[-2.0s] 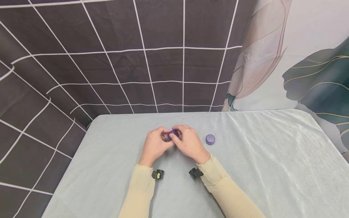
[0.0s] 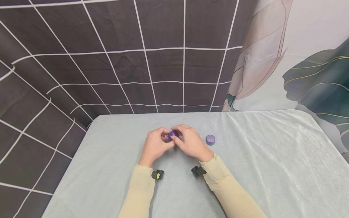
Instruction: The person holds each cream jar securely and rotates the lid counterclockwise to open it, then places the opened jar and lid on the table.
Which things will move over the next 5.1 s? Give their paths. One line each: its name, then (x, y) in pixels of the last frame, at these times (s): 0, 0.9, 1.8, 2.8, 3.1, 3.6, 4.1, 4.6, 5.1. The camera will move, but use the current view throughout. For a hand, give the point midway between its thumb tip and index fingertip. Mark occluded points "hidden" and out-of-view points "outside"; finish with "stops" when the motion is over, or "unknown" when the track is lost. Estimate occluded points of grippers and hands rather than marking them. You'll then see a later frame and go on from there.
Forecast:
small purple cream jar: (171, 136) (170, 136) (170, 137) (170, 136) (170, 135) (170, 134) (169, 132) (168, 132) (164, 132)
left hand: (175, 138) (174, 138) (174, 139) (174, 138) (175, 138) (174, 135) (172, 133) (170, 133) (167, 133)

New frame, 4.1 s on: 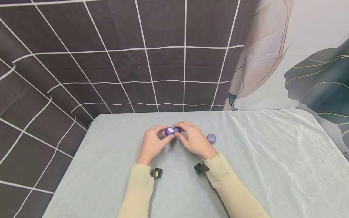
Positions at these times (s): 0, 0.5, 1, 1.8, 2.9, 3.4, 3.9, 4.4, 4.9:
small purple cream jar: (170, 131) (168, 131) (165, 131) (161, 131) (162, 135) (162, 136) stops
purple jar lid: (177, 130) (178, 129) (179, 128) (174, 132) (172, 138) stops
left hand: (173, 133) (170, 132) (168, 132) (164, 132) (164, 136) (163, 137) (164, 138) stops
right hand: (176, 130) (177, 129) (178, 128) (174, 133) (173, 137) stops

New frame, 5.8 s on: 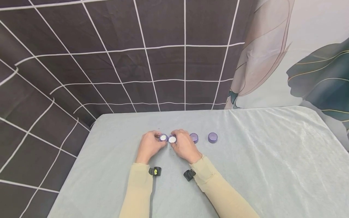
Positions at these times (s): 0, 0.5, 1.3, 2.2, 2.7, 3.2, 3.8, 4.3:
left hand: (165, 140) (166, 138) (167, 136) (172, 132) (178, 133) (181, 135) (188, 138) (191, 138)
right hand: (173, 139) (173, 137) (179, 134) (186, 131) (191, 128) (193, 129) (195, 131) (194, 132)

